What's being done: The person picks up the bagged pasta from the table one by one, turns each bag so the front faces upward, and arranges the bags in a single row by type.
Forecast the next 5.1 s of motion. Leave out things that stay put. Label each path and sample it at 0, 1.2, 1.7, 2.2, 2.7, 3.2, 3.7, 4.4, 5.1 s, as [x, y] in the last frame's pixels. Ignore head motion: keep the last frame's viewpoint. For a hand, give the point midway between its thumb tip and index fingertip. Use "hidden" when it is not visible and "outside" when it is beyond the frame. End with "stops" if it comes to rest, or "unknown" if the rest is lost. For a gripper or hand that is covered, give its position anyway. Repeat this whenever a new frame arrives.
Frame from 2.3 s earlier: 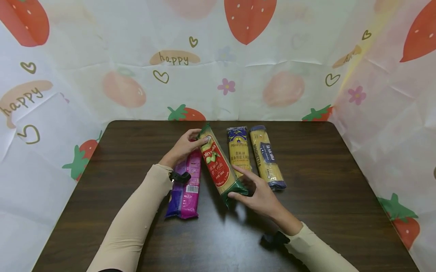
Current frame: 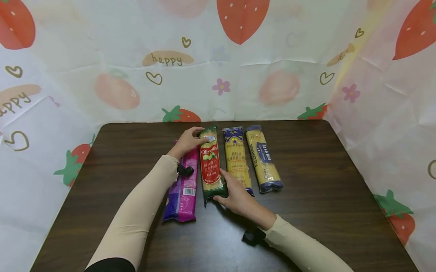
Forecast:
purple and pink pasta bag: [183, 184] [183, 184] [183, 184] [183, 184] [183, 184] [183, 184] [181, 181] [179, 181] [188, 174]
left hand: [205, 134] [206, 134] [197, 138] [185, 144] [185, 146] [185, 147] [185, 148] [181, 147] [179, 141]
right hand: [214, 179] [214, 179] [214, 181] [200, 186] [183, 199] [181, 202] [181, 200] [183, 198] [195, 192]

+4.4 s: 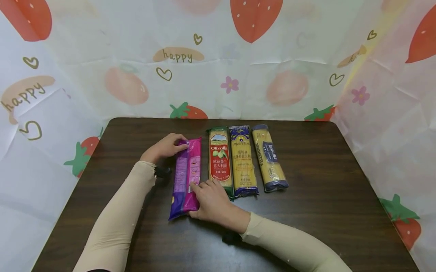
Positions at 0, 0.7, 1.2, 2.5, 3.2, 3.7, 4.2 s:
purple and pink pasta bag: [187, 177] [196, 170] [202, 168] [205, 167] [205, 160] [206, 158] [210, 160]
left hand: [187, 144] [185, 138] [190, 139] [189, 136] [192, 133] stops
right hand: [189, 194] [201, 189] [210, 187] [215, 186] [215, 182] [216, 180] [218, 174]

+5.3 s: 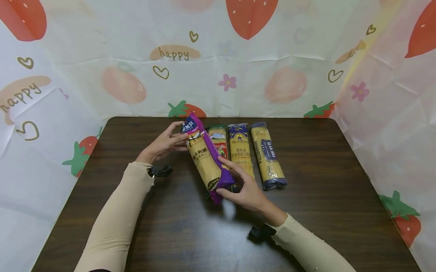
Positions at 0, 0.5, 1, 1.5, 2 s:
purple and pink pasta bag: [206, 158] [204, 157] [198, 158] [193, 158] [188, 159]
right hand: [216, 171] [216, 172] [209, 175] [201, 175] [194, 177]

